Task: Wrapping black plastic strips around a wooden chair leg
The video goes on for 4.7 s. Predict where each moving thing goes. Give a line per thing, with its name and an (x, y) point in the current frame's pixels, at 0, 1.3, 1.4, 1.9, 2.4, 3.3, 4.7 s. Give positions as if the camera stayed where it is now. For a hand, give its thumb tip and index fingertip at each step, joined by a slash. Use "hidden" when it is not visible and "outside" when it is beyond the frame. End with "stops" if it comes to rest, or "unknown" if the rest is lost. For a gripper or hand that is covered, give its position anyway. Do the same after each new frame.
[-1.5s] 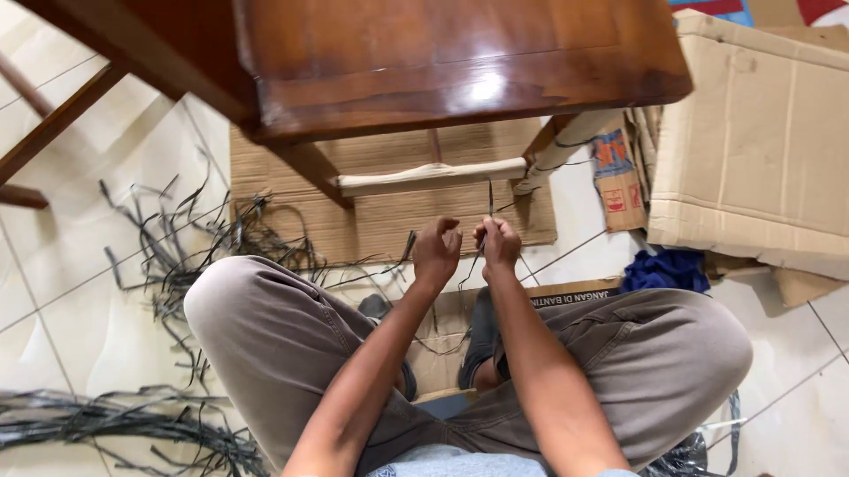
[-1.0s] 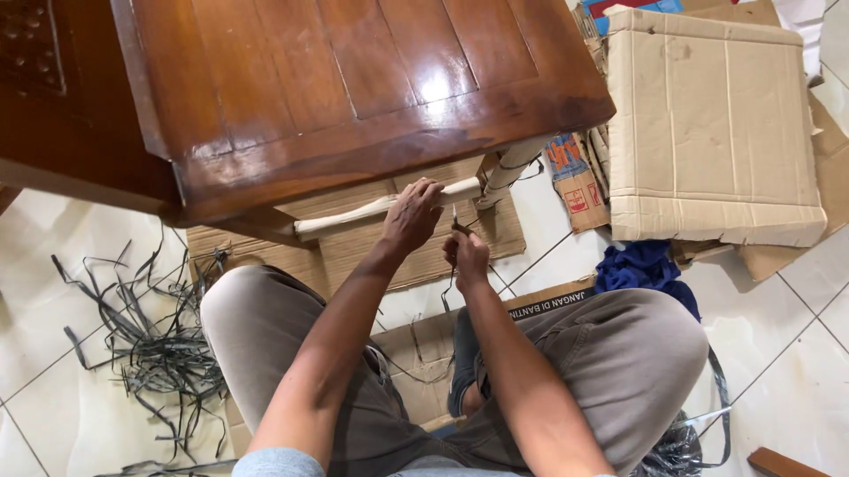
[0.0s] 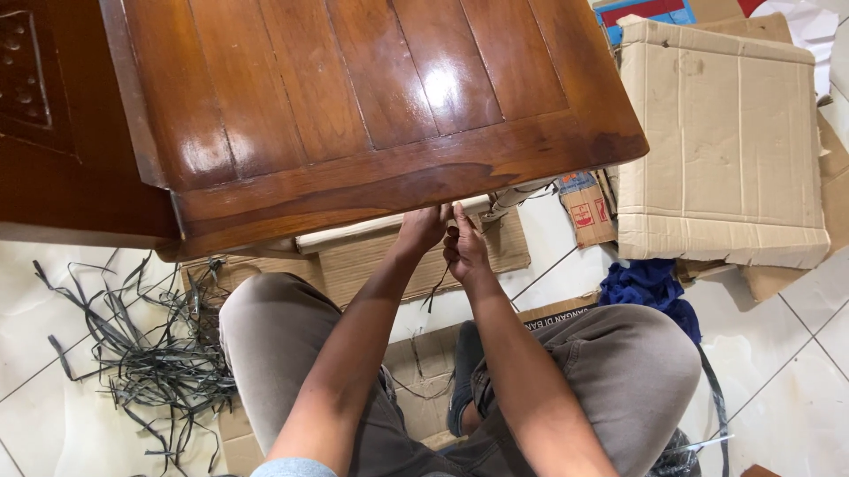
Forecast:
short black plastic strip: (447, 238) (454, 203) (454, 201) (456, 203) (487, 213) (457, 218) (466, 228)
right hand: (458, 205)/(456, 219) (461, 194)/(461, 210) (463, 190)/(459, 204) (460, 187)/(453, 184) (486, 216)/(478, 222) (449, 226)/(457, 218) (478, 244)/(480, 237)

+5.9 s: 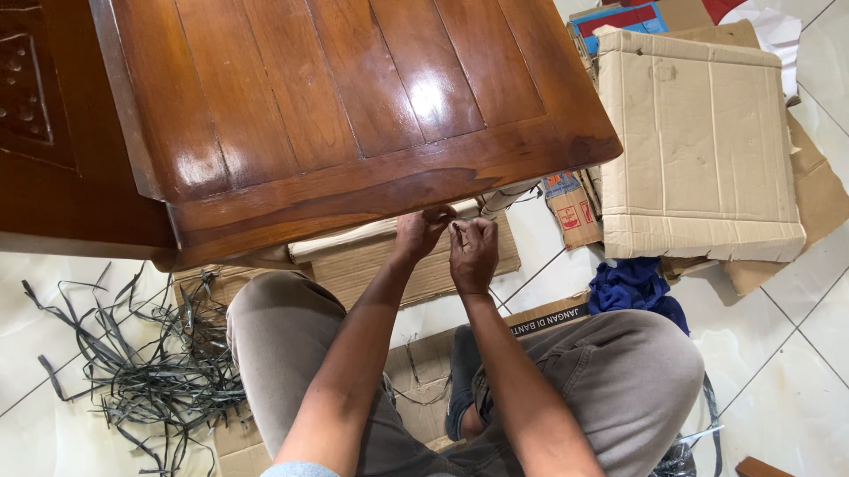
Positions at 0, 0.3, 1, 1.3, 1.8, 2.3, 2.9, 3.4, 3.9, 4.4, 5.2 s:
left hand: (452, 222)/(454, 216) (454, 222)/(455, 215) (458, 220)/(453, 214) (458, 220)/(451, 214) (444, 211)/(442, 215) (454, 226)/(449, 213) (454, 216)/(452, 209) (451, 212)/(447, 205) (447, 205)/(437, 207) (438, 200)/(431, 206) (440, 203)/(432, 209)

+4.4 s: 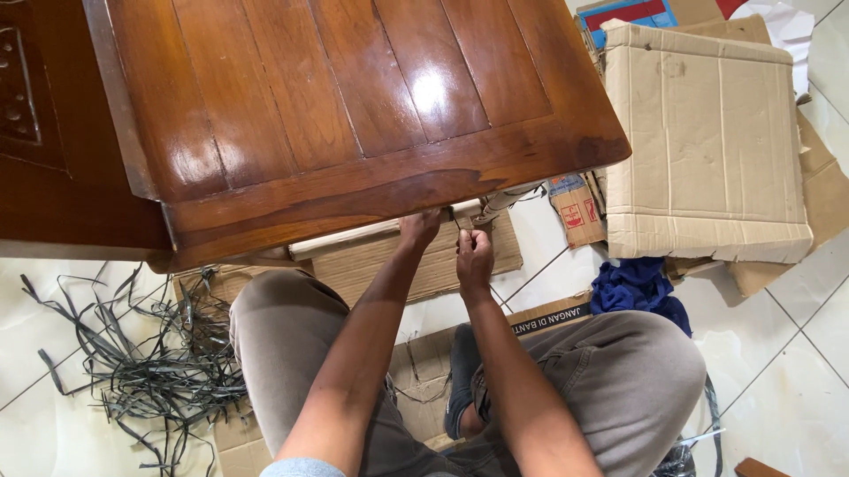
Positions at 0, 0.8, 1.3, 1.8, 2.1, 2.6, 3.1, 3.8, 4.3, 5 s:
left hand: (439, 202)/(432, 207) (441, 204)/(433, 210) (437, 204)/(434, 206) (448, 217)/(449, 216) (442, 218)/(440, 213) (448, 218)/(443, 219) stops
right hand: (461, 230)/(458, 237) (456, 222)/(454, 231) (459, 223)/(459, 226) (459, 217)/(450, 213) stops

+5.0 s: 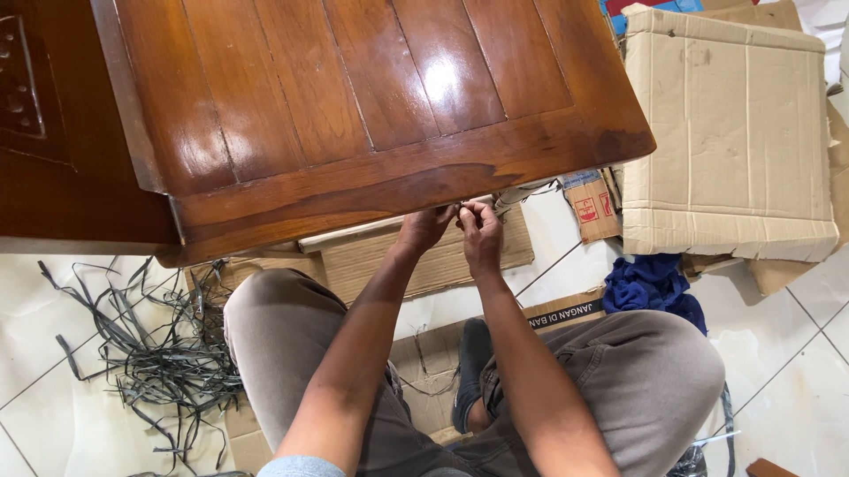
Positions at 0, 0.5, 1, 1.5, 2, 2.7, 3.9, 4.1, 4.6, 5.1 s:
short black plastic strip: (459, 205) (462, 204) (461, 205) (464, 212) (460, 216) (430, 193) stops
long thin black plastic strip: (428, 390) (428, 390) (428, 390) (428, 390) (428, 390) (428, 390) (307, 356) (282, 355) (289, 341) (266, 353)
left hand: (464, 205)/(453, 208) (465, 207)/(452, 205) (463, 206)/(448, 212) (459, 204)/(448, 215) (456, 205)/(449, 216) (437, 208)/(445, 199) (283, 340)/(287, 328) (273, 343)/(278, 328) (286, 337)/(291, 325) (273, 339)/(278, 328)
right hand: (462, 210)/(461, 207) (462, 211)/(463, 204) (462, 209)/(465, 204) (466, 218)/(466, 219) (465, 227)/(463, 232) (448, 261)/(447, 269) (343, 308)/(345, 302) (317, 312)/(318, 303) (322, 314)/(319, 305) (287, 308)/(288, 304)

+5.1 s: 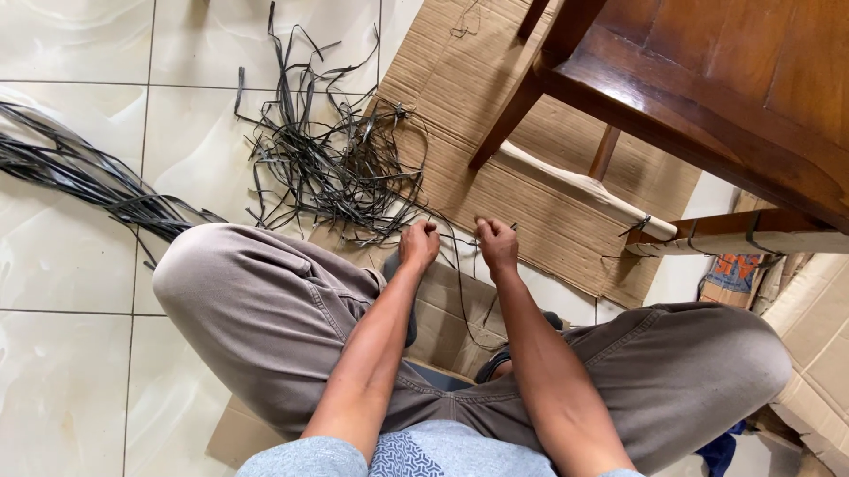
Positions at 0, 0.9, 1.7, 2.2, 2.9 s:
left hand: (433, 234)/(435, 229) (393, 208)/(396, 195) (405, 222)/(398, 213) (401, 209)/(397, 201) (455, 229)/(455, 220)
right hand: (480, 222)/(477, 220) (483, 241)/(481, 242) (480, 241)/(478, 239) (478, 242)/(475, 240) (468, 221)/(465, 224)

